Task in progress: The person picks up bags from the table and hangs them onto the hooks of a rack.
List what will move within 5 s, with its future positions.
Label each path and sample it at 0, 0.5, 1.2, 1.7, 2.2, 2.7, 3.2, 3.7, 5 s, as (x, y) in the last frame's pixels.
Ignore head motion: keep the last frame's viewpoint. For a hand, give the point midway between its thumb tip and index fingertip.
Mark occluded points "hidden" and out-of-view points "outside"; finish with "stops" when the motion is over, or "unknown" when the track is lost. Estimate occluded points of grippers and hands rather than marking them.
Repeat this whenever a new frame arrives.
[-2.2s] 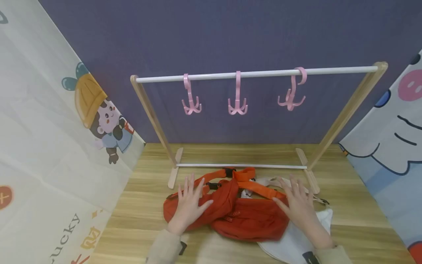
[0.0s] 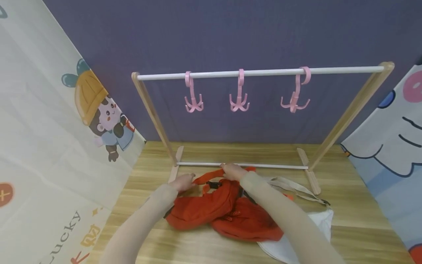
red waist bag with orange strap: (204, 206) (204, 206) (204, 206) (204, 207) (204, 207) (204, 210) (203, 212) (202, 212) (202, 185)
left hand: (198, 181) (195, 186) (191, 186) (189, 182) (185, 176) (185, 174) (184, 173) (181, 165) (184, 138)
right hand: (223, 172) (221, 176) (224, 175) (221, 173) (219, 167) (217, 164) (210, 165) (204, 160) (211, 134)

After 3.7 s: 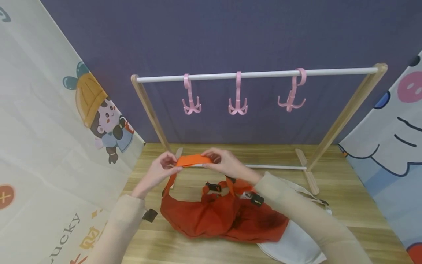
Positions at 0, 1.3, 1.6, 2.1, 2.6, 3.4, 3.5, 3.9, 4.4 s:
red waist bag with orange strap: (200, 214) (200, 186) (200, 178) (200, 174) (200, 168) (199, 160) stops
left hand: (180, 166) (183, 140) (183, 131) (182, 119) (180, 108) (180, 102) (181, 102) stops
right hand: (203, 162) (209, 136) (209, 127) (208, 115) (205, 103) (202, 96) (203, 96) (203, 97) (202, 100)

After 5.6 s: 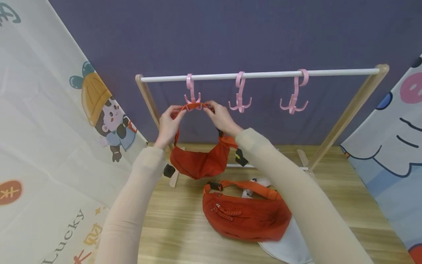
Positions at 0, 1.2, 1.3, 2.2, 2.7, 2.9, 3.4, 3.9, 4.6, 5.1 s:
red waist bag with orange strap: (200, 162) (200, 156) stops
left hand: (186, 108) (183, 112) (183, 112) (189, 130) (194, 142) (196, 146) (207, 157) (217, 167) (225, 177) (229, 181)
right hand: (205, 105) (210, 112) (210, 113) (221, 129) (231, 141) (236, 146) (247, 155) (252, 164) (259, 178) (264, 186)

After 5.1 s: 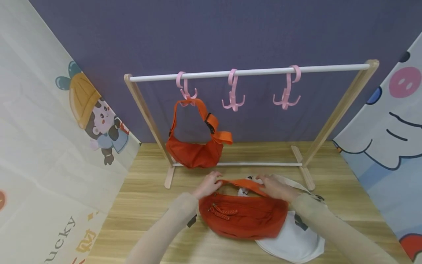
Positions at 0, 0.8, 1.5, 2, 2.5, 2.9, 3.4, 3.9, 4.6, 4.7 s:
red waist bag with zipper pulls: (243, 216) (243, 216) (244, 217) (245, 217) (245, 219) (244, 220) (244, 221) (244, 222) (245, 225) (245, 226)
left hand: (224, 180) (228, 182) (227, 185) (226, 188) (225, 191) (225, 190) (227, 188) (226, 186) stops
right hand: (259, 184) (261, 190) (262, 194) (263, 194) (263, 194) (260, 194) (256, 190) (256, 187) (256, 184) (257, 184)

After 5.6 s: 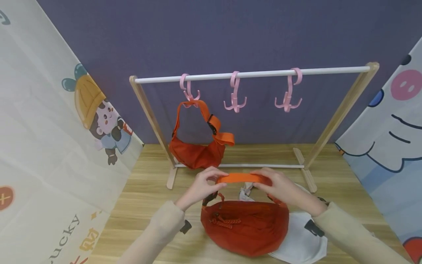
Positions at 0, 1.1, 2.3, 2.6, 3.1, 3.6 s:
red waist bag with zipper pulls: (245, 227) (244, 210) (248, 183) (249, 179) (250, 168) (248, 157)
left hand: (229, 181) (228, 169) (233, 143) (233, 136) (234, 125) (233, 114)
right hand: (254, 180) (256, 167) (261, 132) (260, 122) (256, 104) (251, 91)

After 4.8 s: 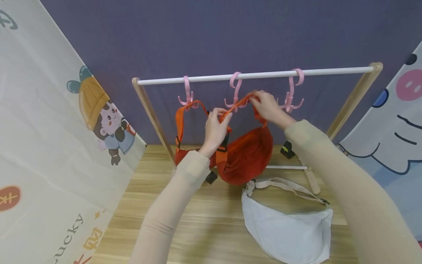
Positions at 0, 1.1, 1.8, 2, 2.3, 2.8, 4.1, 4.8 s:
left hand: (231, 112) (228, 116) (228, 120) (228, 122) (228, 127) (231, 138) (259, 179) (262, 189)
right hand: (250, 96) (247, 106) (252, 109) (254, 110) (256, 112) (262, 119) (284, 166) (299, 183)

